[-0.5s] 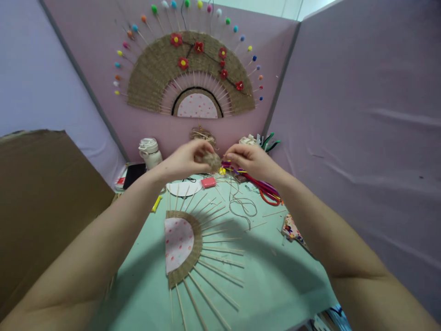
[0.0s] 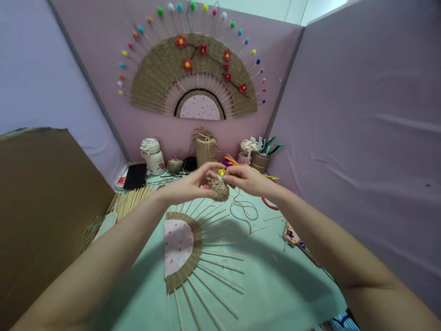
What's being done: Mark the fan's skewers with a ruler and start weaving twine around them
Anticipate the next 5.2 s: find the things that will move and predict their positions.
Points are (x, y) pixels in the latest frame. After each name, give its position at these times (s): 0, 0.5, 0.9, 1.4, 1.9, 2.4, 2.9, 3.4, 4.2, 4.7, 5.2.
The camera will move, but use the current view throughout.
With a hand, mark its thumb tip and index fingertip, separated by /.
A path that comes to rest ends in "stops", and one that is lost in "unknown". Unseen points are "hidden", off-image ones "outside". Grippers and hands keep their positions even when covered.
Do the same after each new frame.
small jute twine ball: (218, 188) (201, 194) (194, 190) (202, 187) (210, 204) (198, 213) (195, 211) (226, 220) (230, 217) (224, 221) (232, 230)
small jute twine ball: hidden hidden (221, 164) (238, 170) (222, 193) (194, 196) (194, 196) (212, 216) (220, 213) (211, 219) (219, 224)
left hand: (217, 195)/(226, 172) (202, 195)/(205, 187) (197, 192)/(198, 187) (203, 188)/(203, 182) (218, 190)/(220, 191) (194, 190)/(203, 201) (197, 190)/(200, 198) (225, 226)/(221, 211) (222, 222)/(220, 207) (222, 229)/(222, 212) (221, 228)/(225, 215)
right hand: (221, 179)/(226, 186) (220, 167)/(222, 164) (220, 166)/(221, 161) (235, 175)/(238, 165) (219, 203)/(222, 187) (218, 206)/(218, 208) (221, 214)/(224, 217) (223, 202)/(224, 206) (221, 219)/(221, 217) (222, 223)/(226, 227) (227, 208)/(227, 213)

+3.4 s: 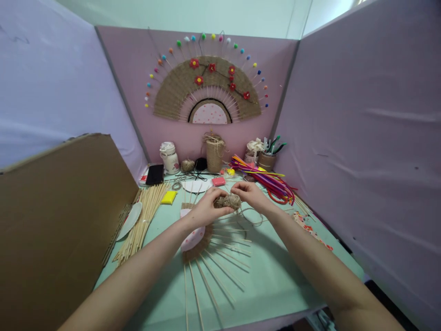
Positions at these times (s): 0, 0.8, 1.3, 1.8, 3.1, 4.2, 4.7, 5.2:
small jute twine ball: (232, 202) (236, 201) (231, 204) (238, 209) (232, 183) hidden hidden hidden
small jute twine ball: (221, 201) (227, 200) (220, 205) (227, 207) (224, 186) hidden hidden hidden
left hand: (232, 209)/(229, 198) (230, 207)/(228, 194) (230, 212)/(229, 199) (228, 210)/(232, 199) (231, 186)/(229, 181) (208, 198)/(211, 188) (183, 178)/(183, 173) (189, 167)/(188, 160)
right hand: (230, 190)/(232, 194) (229, 204)/(229, 204) (230, 208)/(233, 212) (234, 193)/(234, 199) (233, 185)/(229, 185) (232, 157)/(236, 149) (230, 155)/(233, 153) (230, 175)/(229, 175)

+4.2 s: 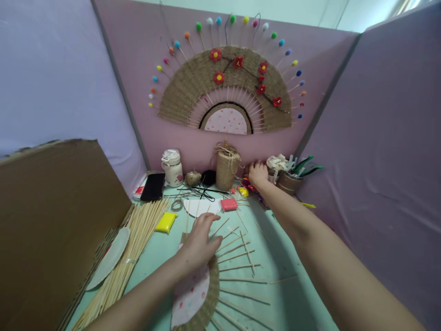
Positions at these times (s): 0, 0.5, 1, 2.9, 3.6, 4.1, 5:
larger jute twine ball: (193, 178) (193, 178) (195, 177) (209, 210) (224, 238) (221, 220) (251, 236)
left hand: (218, 237)/(221, 220) (187, 200)/(187, 192) (195, 181)/(194, 172) (205, 209)/(206, 200) (220, 246)/(222, 219) (229, 236)/(224, 203) (256, 251)/(256, 230)
right hand: (247, 173)/(252, 164) (246, 172)/(249, 169) (250, 207)/(248, 205) outside (283, 228)/(283, 238) (328, 229)/(324, 240) (270, 243)/(268, 245)

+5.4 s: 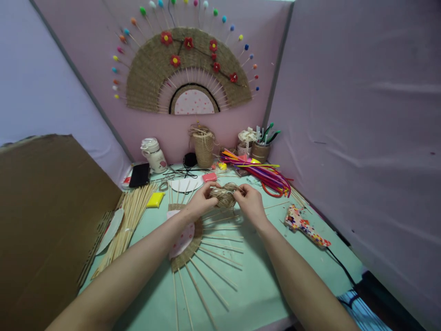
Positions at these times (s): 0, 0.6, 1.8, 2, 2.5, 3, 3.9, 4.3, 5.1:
larger jute twine ball: (225, 196) (204, 186) (222, 168) (225, 170) (231, 176) stops
coil of jute twine: hidden (249, 183) (257, 179) (258, 183) (242, 199) stops
unfinished fan with bare skewers: (192, 236) (192, 236) (192, 236) (192, 236) (192, 236) (192, 236) (162, 225) (165, 181) (169, 193)
left hand: (217, 203)/(221, 188) (197, 189)/(205, 178) (227, 173)/(222, 163) (224, 177)/(221, 166) (201, 185)/(197, 180) (161, 240)/(154, 233) (149, 263)/(150, 243) (185, 210)/(179, 198) (214, 217)/(206, 203)
right hand: (236, 193)/(238, 196) (258, 181)/(261, 186) (267, 178)/(267, 181) (259, 183)/(259, 187) (251, 187)/(248, 187) (230, 218)/(222, 211) (237, 215)/(233, 211) (238, 216)/(237, 212) (236, 242)/(239, 242)

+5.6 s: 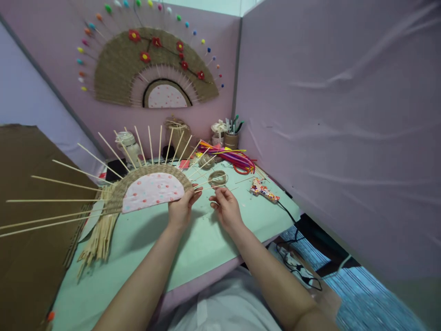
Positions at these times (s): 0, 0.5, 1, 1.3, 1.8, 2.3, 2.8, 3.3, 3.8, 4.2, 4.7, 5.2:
unfinished fan with bare skewers: (151, 180) (150, 185) (150, 191) (150, 192) (150, 192) (149, 191) (148, 187) (147, 188) (145, 186) (149, 185) (148, 186) (145, 175)
floral patterned glue gun: (264, 190) (264, 190) (264, 190) (264, 190) (264, 190) (264, 190) (261, 188) (297, 179) (243, 204) (231, 205) (232, 210) (233, 211)
left hand: (195, 188)/(193, 186) (198, 189)/(195, 185) (195, 190)/(191, 182) (195, 190)/(191, 181) (195, 190)/(191, 181) (194, 189)/(192, 186) (197, 190)/(193, 183) (196, 191)/(193, 185) (198, 193)/(195, 185) (204, 197)/(201, 184) (185, 188)/(198, 185) (187, 190)/(190, 188)
right hand: (216, 190)/(217, 193) (215, 196)/(216, 200) (211, 201)/(212, 205) (210, 202)/(211, 206) (211, 202)/(212, 207) (229, 200)/(229, 197) (258, 193)/(262, 185) (292, 187)/(287, 185) (235, 214)/(232, 210) (223, 215)/(222, 211) stops

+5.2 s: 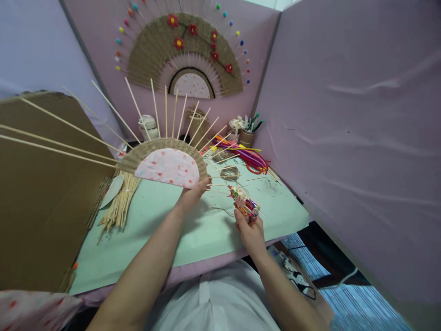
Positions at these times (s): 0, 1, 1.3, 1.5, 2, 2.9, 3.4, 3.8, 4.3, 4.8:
unfinished fan with bare skewers: (167, 156) (195, 164) (201, 169) (198, 170) (177, 164) (180, 166) stops
floral patterned glue gun: (245, 204) (265, 201) (256, 194) (251, 194) (259, 199) (255, 198) stops
left hand: (205, 176)/(206, 176) (204, 177)/(205, 176) (212, 183)/(214, 180) (214, 185)/(215, 185) (192, 177)/(191, 179) (198, 180)/(195, 182) stops
right hand: (235, 209)/(232, 203) (248, 205)/(244, 197) (242, 198)/(240, 189) (239, 198)/(235, 188) (244, 203)/(243, 201) (240, 200)/(240, 205) (240, 200)/(241, 208) (240, 200)/(241, 208) (239, 199)/(242, 210) (240, 200)/(243, 211)

